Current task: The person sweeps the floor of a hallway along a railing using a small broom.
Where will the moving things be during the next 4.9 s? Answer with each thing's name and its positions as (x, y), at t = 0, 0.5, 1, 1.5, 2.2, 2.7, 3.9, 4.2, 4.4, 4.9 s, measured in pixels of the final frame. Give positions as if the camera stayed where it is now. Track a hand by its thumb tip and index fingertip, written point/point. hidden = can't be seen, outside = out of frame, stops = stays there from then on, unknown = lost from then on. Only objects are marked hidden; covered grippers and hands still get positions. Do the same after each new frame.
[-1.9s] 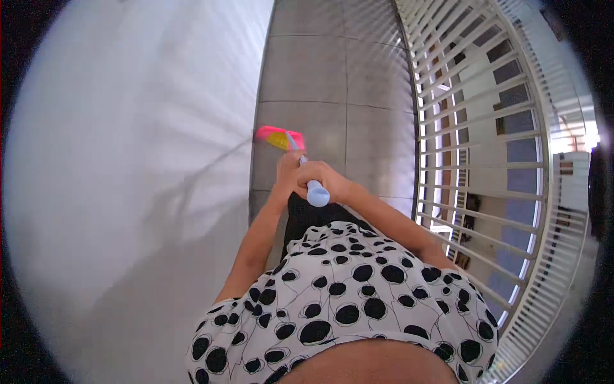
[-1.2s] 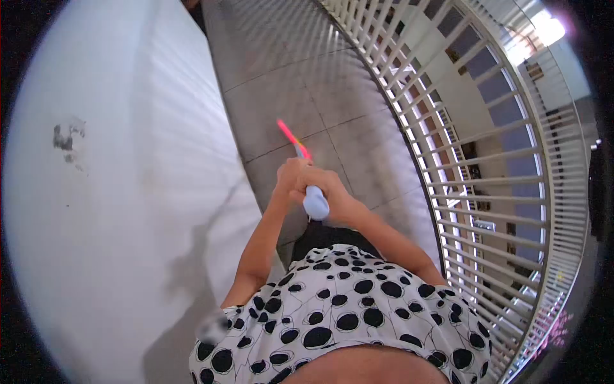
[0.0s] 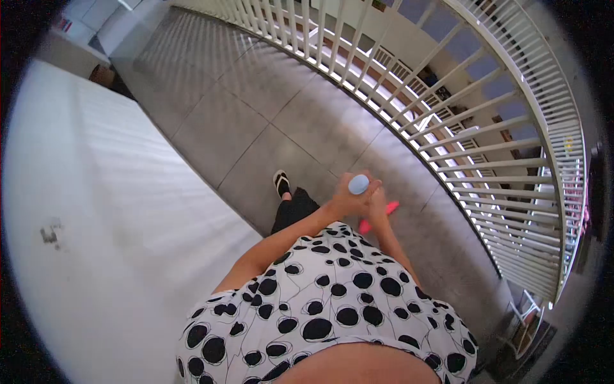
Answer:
pink broom with light blue handle: (359, 185) (354, 190) (364, 169) (390, 206) (337, 158) (331, 187) (373, 184) (311, 172) (300, 188) (275, 227)
left hand: (373, 184)/(368, 185) (370, 199)/(368, 190) (382, 198)/(385, 188) (387, 202)/(387, 190) (351, 181)/(352, 170) (328, 196)/(325, 186) (369, 197)/(368, 183) (332, 208)/(329, 192) (314, 233)/(304, 220) (284, 221)/(279, 218)
right hand: (358, 193)/(361, 188) (353, 200)/(355, 192) (344, 171)/(349, 162) (387, 216)/(390, 213) (329, 159)/(328, 153) (333, 192)/(333, 186) (352, 191)/(349, 177) (311, 172)/(305, 163) (311, 182)/(296, 178) outside/(306, 378)

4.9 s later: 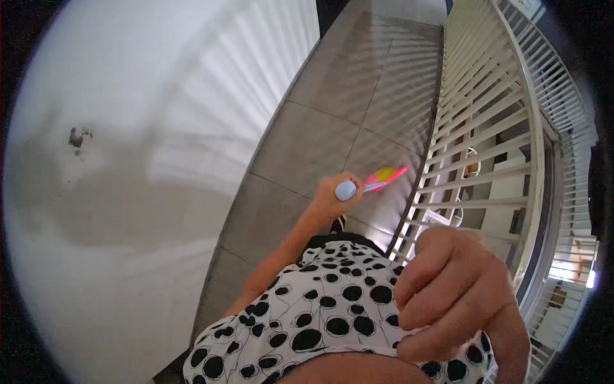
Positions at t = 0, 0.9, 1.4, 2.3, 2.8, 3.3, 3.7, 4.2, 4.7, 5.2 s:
pink broom with light blue handle: (349, 189) (351, 159) (296, 145) (357, 196) (298, 167) (303, 174) (337, 174) (336, 157) (343, 150) (349, 172)
left hand: (363, 194)/(361, 188) (338, 154)/(331, 147) (281, 127)/(284, 111) (331, 200)/(337, 190) (256, 161)/(244, 147) (315, 163)/(310, 157) (327, 177)/(315, 170) (343, 161)/(336, 150) (332, 152)/(321, 141) (349, 171)/(341, 160)
right hand: (454, 345)/(463, 332) (357, 169)/(354, 160) (288, 166)/(289, 158) (363, 205)/(363, 200) (292, 189)/(293, 183) (290, 191)/(283, 180) (336, 186)/(334, 181) (326, 167)/(322, 162) (338, 158)/(336, 152) (339, 181)/(337, 175)

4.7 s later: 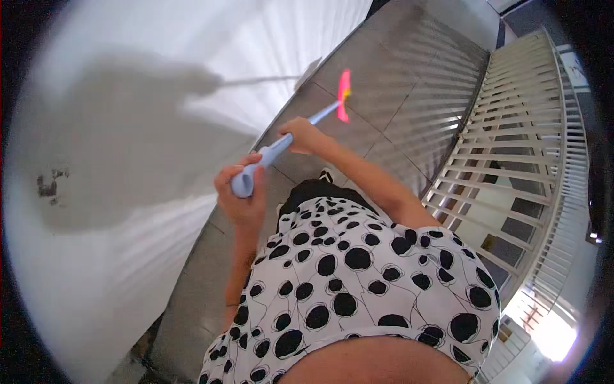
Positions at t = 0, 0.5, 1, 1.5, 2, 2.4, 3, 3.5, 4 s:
pink broom with light blue handle: (282, 144) (297, 164) (297, 157) (368, 212) (349, 183) (355, 167) (342, 198) (348, 164) (338, 206)
left hand: (259, 167)/(240, 165) (288, 177)/(273, 172) (286, 167)/(280, 154) (372, 215)/(373, 211) (363, 188)/(368, 183) (359, 199)/(367, 192) (356, 211)/(355, 209) (355, 198)/(359, 191) (348, 208)/(353, 200)
right hand: (285, 144)/(281, 138) (294, 166)/(291, 161) (298, 160)/(299, 154) (361, 212)/(364, 212) (339, 161)/(345, 158) (339, 158)/(345, 155) (347, 209)/(349, 207) (333, 162)/(335, 156) (320, 184)/(322, 177)

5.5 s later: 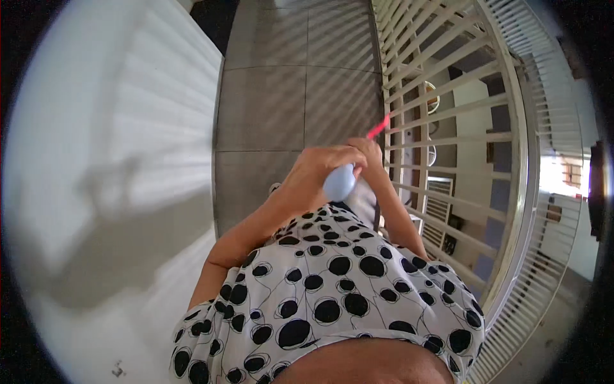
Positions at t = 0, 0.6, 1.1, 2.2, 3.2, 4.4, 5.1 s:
pink broom with light blue handle: (342, 180) (360, 144) (313, 180) (251, 237) (175, 283) (202, 209) (272, 187)
left hand: (351, 181)/(360, 164) (362, 184)/(369, 176) (284, 218)/(287, 187) (233, 284)/(231, 278) (150, 345)/(137, 328) (162, 262)/(153, 248) (251, 230)/(244, 216)
right hand: (344, 156)/(347, 146) (350, 137)/(350, 131) (318, 185)/(319, 177) (264, 227)/(256, 223) (198, 279)/(196, 268) (227, 201)/(223, 195) (289, 179)/(287, 175)

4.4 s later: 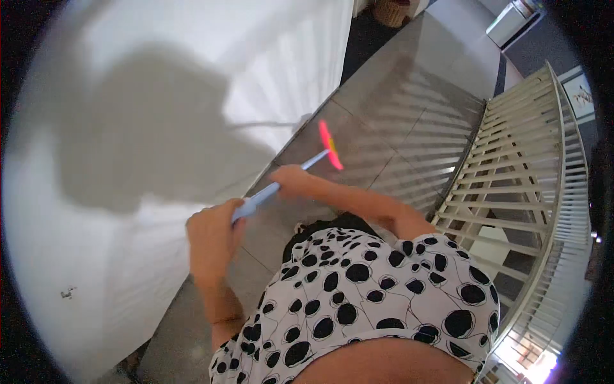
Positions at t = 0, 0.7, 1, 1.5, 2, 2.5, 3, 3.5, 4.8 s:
pink broom with light blue handle: (270, 190) (318, 191) (265, 188) (306, 201) (310, 185) (382, 228) (381, 233) (377, 222) (413, 216)
left hand: (242, 217)/(238, 205) (298, 217)/(295, 206) (247, 220)/(243, 207) (292, 229)/(292, 219) (274, 209)/(272, 198) (390, 216)/(392, 214) (391, 243)/(392, 239) (393, 226)/(398, 222) (411, 243)/(415, 240)
right hand: (280, 191)/(278, 186) (328, 190)/(327, 186) (273, 185)/(273, 179) (314, 200)/(309, 196) (314, 180)/(314, 174) (371, 235)/(375, 238) (370, 243)/(372, 241) (366, 208)/(370, 201) (399, 210)/(402, 203)

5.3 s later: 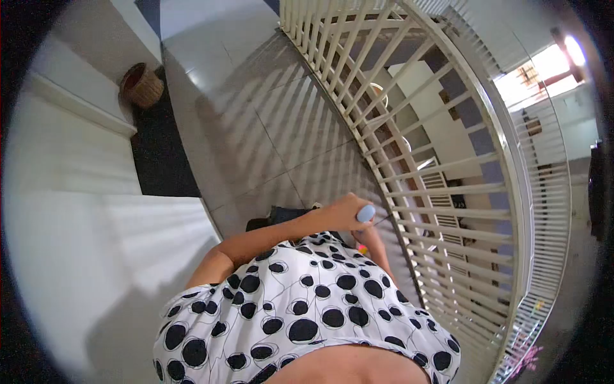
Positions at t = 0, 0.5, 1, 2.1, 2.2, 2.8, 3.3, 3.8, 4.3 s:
pink broom with light blue handle: (366, 214) (351, 179) (352, 169) (352, 185) (361, 188) (309, 153) (313, 190) (236, 174) (209, 216)
left hand: (369, 224)/(370, 216) (346, 182)/(350, 172) (365, 182)/(354, 181) (347, 203)/(346, 195) (352, 206)/(352, 197) (320, 184)/(317, 175) (313, 197)/(312, 184) (178, 186)/(170, 176) (203, 234)/(202, 238)
right hand: (351, 225)/(352, 221) (316, 164)/(318, 156) (326, 185)/(324, 178) (338, 204)/(343, 197) (334, 199)/(337, 192) (304, 144)/(304, 138) (315, 186)/(314, 179) (253, 182)/(247, 177) (216, 229)/(215, 222)

